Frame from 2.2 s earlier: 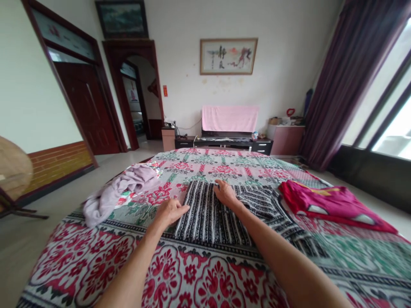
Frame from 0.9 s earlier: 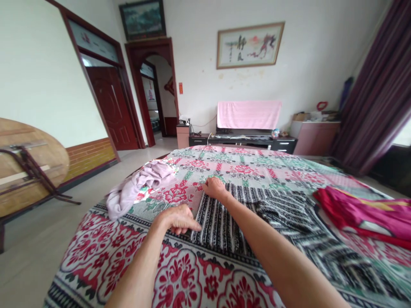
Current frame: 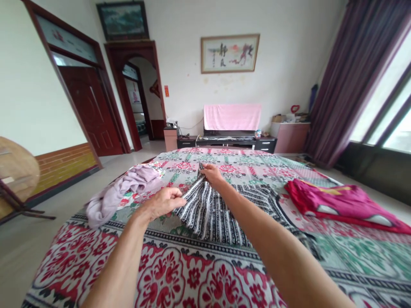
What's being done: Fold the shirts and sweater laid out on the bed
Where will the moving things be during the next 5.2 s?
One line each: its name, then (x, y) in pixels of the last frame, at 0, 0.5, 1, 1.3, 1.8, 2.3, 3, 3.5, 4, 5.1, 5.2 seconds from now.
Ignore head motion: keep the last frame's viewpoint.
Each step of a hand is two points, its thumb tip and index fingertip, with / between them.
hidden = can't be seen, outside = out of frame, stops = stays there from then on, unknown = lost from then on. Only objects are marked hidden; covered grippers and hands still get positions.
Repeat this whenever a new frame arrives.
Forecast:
black and white striped sweater: (241, 214) (245, 214) (249, 216) (248, 217) (248, 219) (245, 221) (229, 219) (216, 220) (214, 215) (229, 219) (229, 219)
left hand: (186, 202)/(181, 205) (233, 216)/(232, 212) (221, 210)/(220, 200) (231, 224)/(227, 208) (225, 216)/(216, 200) (219, 216)/(209, 212) (193, 201)/(191, 203) (182, 208)/(180, 200) unknown
right hand: (199, 171)/(199, 168) (231, 178)/(230, 174) (236, 187)/(235, 177) (239, 189)/(237, 179) (223, 193)/(217, 186) (220, 199)/(220, 187) (222, 188)/(215, 187) (221, 186)/(221, 187) (222, 182)/(222, 184) (242, 190)/(240, 189) (244, 190)/(241, 188)

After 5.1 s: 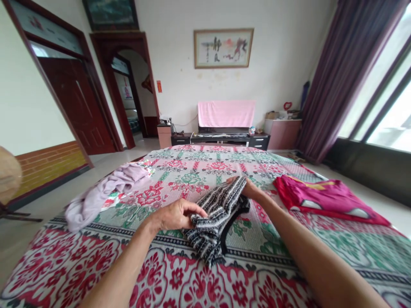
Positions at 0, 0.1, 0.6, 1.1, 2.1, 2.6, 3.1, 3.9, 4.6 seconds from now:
black and white striped sweater: (217, 216) (217, 216) (221, 216) (224, 217) (223, 216) (220, 211) (219, 209) (222, 209) (206, 194)
left hand: (198, 227)/(208, 218) (200, 227)/(210, 221) (203, 234)/(213, 227) (215, 225)/(212, 203) (220, 234)/(219, 217) (218, 261)/(223, 239) (214, 242)/(224, 234) (205, 237)/(215, 233) (177, 194)/(182, 183)
right hand: (230, 187)/(229, 185) (233, 187)/(230, 185) (239, 186)/(235, 184) (234, 185)/(240, 193) (236, 190)/(243, 197) (237, 192)/(242, 196) (241, 194)/(237, 188) (244, 197)/(235, 190) (249, 184)/(235, 179)

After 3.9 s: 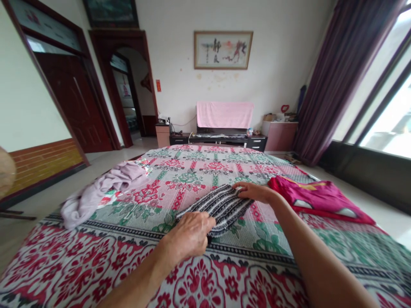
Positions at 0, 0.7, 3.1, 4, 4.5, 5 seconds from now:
black and white striped sweater: (217, 208) (202, 193) (205, 210) (209, 207) (204, 208) (202, 203)
left hand: (200, 234)/(210, 230) (173, 192)/(178, 182) (176, 199)/(176, 195) (177, 194)/(176, 195) (178, 199)/(171, 189) (175, 193)/(171, 195)
right hand: (239, 196)/(231, 190) (243, 184)/(230, 178) (218, 195)/(215, 190) unknown

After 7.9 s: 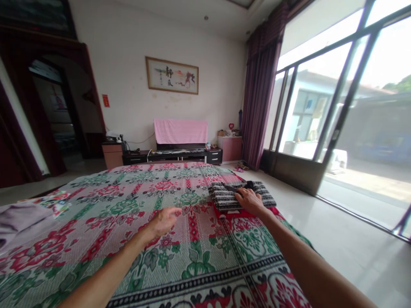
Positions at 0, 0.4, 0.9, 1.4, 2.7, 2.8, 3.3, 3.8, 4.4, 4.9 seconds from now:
black and white striped sweater: (239, 195) (230, 197) stops
pale lilac shirt: (22, 221) (22, 221) (22, 221) outside (98, 236) (99, 236) (99, 233) (113, 224) (97, 229) (93, 237)
left hand: (175, 220)/(182, 212) (100, 244)/(109, 238) (82, 248)/(87, 240) outside (67, 234)/(70, 231) (72, 235)/(73, 233) (72, 242)/(73, 239) (75, 230)/(75, 227) (57, 229)/(61, 236) (64, 226)/(69, 226)
right hand: (237, 193)/(235, 191) (191, 204)/(184, 201) (157, 218)/(152, 220) (158, 217)/(153, 218) (158, 205)/(157, 207) (153, 212)/(153, 212) (155, 223)/(152, 223) (180, 199)/(178, 196) (130, 238)/(130, 231) (155, 202)/(154, 211)

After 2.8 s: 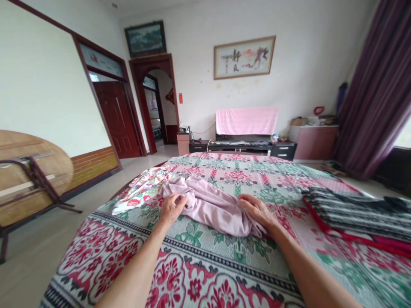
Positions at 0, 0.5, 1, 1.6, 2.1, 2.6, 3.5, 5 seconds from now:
pale lilac shirt: (212, 207) (208, 205) (218, 201) (215, 202) (214, 207) (215, 204) (217, 207) (219, 207)
left hand: (185, 198)/(183, 197) (183, 202)/(182, 201) (187, 195)/(185, 193) (178, 191)/(179, 196) (183, 191)/(183, 192) (188, 204)/(195, 196) (194, 197)/(193, 199) (172, 200)/(177, 194)
right hand: (242, 200)/(239, 200) (241, 211)/(236, 209) (267, 195)/(262, 191) (226, 216)/(225, 210) (247, 192)/(244, 199) (250, 210)/(239, 199) (254, 189)/(250, 193) (251, 209)/(248, 214)

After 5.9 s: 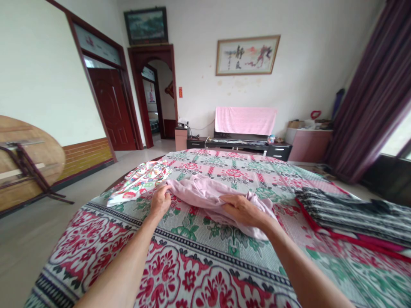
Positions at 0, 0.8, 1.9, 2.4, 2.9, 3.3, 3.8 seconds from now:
pale lilac shirt: (215, 200) (219, 214) (226, 186) (233, 154) (239, 115) (210, 184) (231, 121)
left hand: (167, 193)/(172, 187) (180, 204)/(178, 203) (172, 166)/(170, 165) (170, 98)/(168, 101) (108, 0)/(104, 1) (154, 89)/(152, 86) (173, 110)/(172, 108)
right hand: (228, 205)/(226, 214) (245, 208)/(247, 218) (283, 182)/(279, 182) (310, 127)/(305, 130) outside (310, 91)/(308, 93) (317, 91)/(311, 90)

